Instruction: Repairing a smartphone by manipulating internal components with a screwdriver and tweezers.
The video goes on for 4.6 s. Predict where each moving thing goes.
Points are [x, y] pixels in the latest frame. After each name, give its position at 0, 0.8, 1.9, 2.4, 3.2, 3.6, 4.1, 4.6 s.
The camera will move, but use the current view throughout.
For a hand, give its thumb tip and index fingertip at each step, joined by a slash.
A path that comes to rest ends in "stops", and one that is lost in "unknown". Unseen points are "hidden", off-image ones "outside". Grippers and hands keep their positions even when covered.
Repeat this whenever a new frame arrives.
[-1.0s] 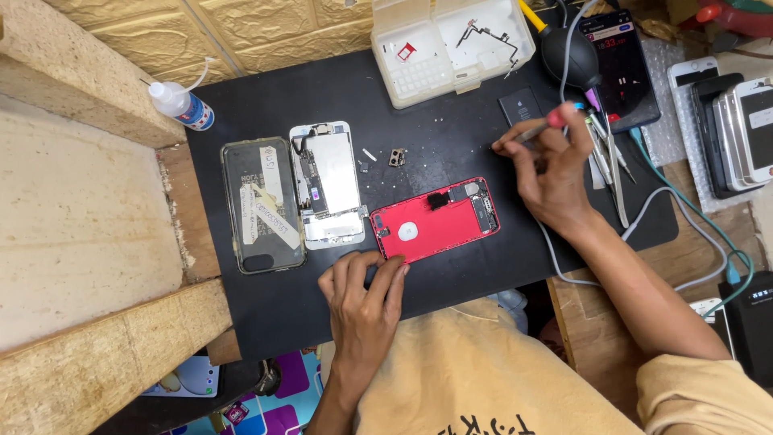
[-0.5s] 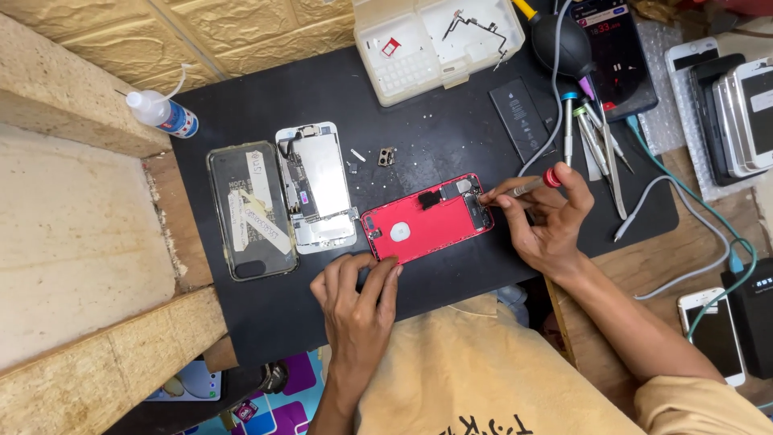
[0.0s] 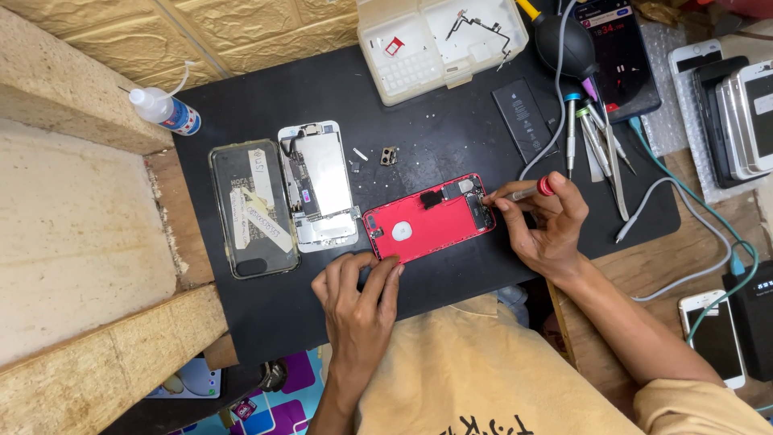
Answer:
red-capped screwdriver: [522, 193] [520, 193] [519, 191] [522, 188] [543, 172] [503, 142] [564, 116] [560, 201]
left hand: [398, 267]/[396, 259] [397, 266]/[395, 258] [396, 266]/[395, 259] [396, 267]/[394, 259] [396, 266]/[395, 260] [396, 270]/[394, 264] [397, 273]/[382, 243] [434, 278]/[394, 230]
right hand: [502, 200]/[550, 179] [503, 200]/[551, 175] [497, 201]/[551, 172] [500, 196]/[554, 167] [515, 185]/[589, 143] [495, 151]/[519, 124] [536, 124]/[620, 76] [547, 199]/[599, 183]

